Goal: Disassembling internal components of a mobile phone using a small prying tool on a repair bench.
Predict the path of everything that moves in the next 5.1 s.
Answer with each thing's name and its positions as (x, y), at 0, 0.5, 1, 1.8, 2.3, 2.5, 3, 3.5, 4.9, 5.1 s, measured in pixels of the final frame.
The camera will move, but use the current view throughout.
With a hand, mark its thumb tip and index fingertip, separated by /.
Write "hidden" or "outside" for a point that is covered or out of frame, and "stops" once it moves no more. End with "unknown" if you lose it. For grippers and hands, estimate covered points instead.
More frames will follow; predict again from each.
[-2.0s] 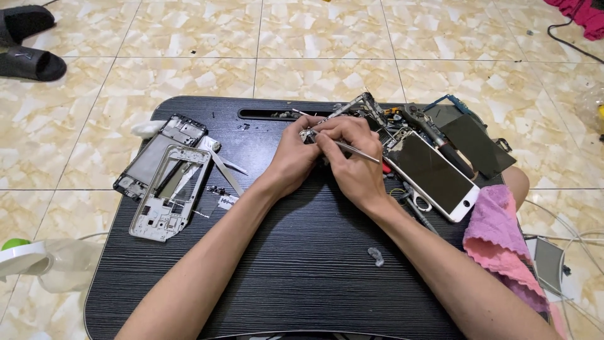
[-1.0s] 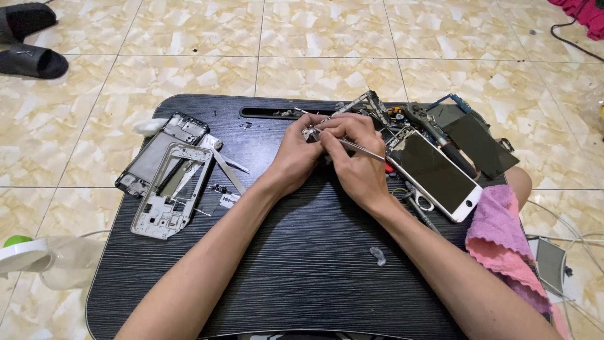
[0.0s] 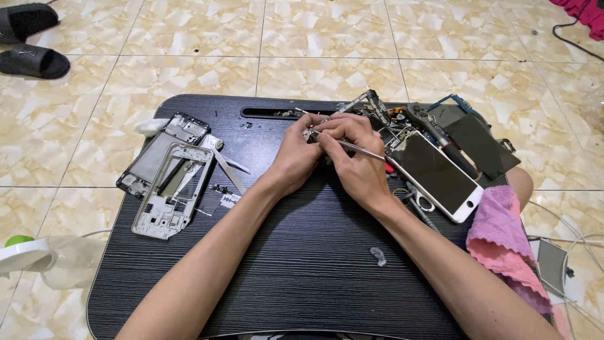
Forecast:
left hand: (338, 140)/(333, 123) (337, 139)/(331, 125) (340, 141)/(335, 126) (341, 143)/(335, 128) (341, 141)/(334, 128) (341, 144)/(335, 128) (340, 143)/(333, 128) (341, 145)/(336, 130) (339, 141)/(336, 134) (340, 142)/(337, 135)

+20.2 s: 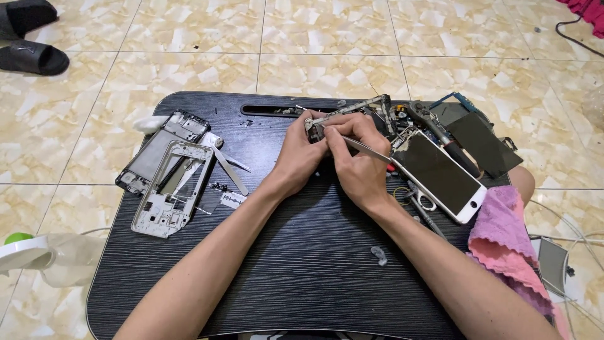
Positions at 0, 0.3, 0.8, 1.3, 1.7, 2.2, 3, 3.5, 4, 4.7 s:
thin flat metal prying tool: (357, 144) (357, 144) (346, 147) stops

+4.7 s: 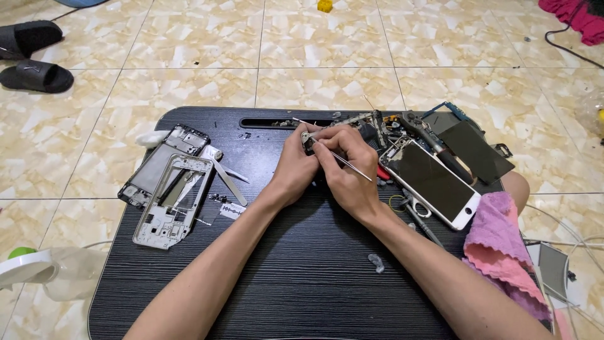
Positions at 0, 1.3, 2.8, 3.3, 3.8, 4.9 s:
thin flat metal prying tool: (342, 159) (339, 158) (350, 155) (357, 153) (355, 152) (360, 145)
left hand: (330, 150)/(327, 136) (331, 147)/(326, 133) (323, 122)/(320, 113) (321, 129)/(324, 123) (335, 148)/(336, 131) (330, 147)/(327, 130)
right hand: (314, 142)/(318, 150) (312, 142)/(316, 150) (321, 136)/(327, 138) (324, 132)/(332, 137) (324, 133)/(331, 138) (336, 125)/(340, 131)

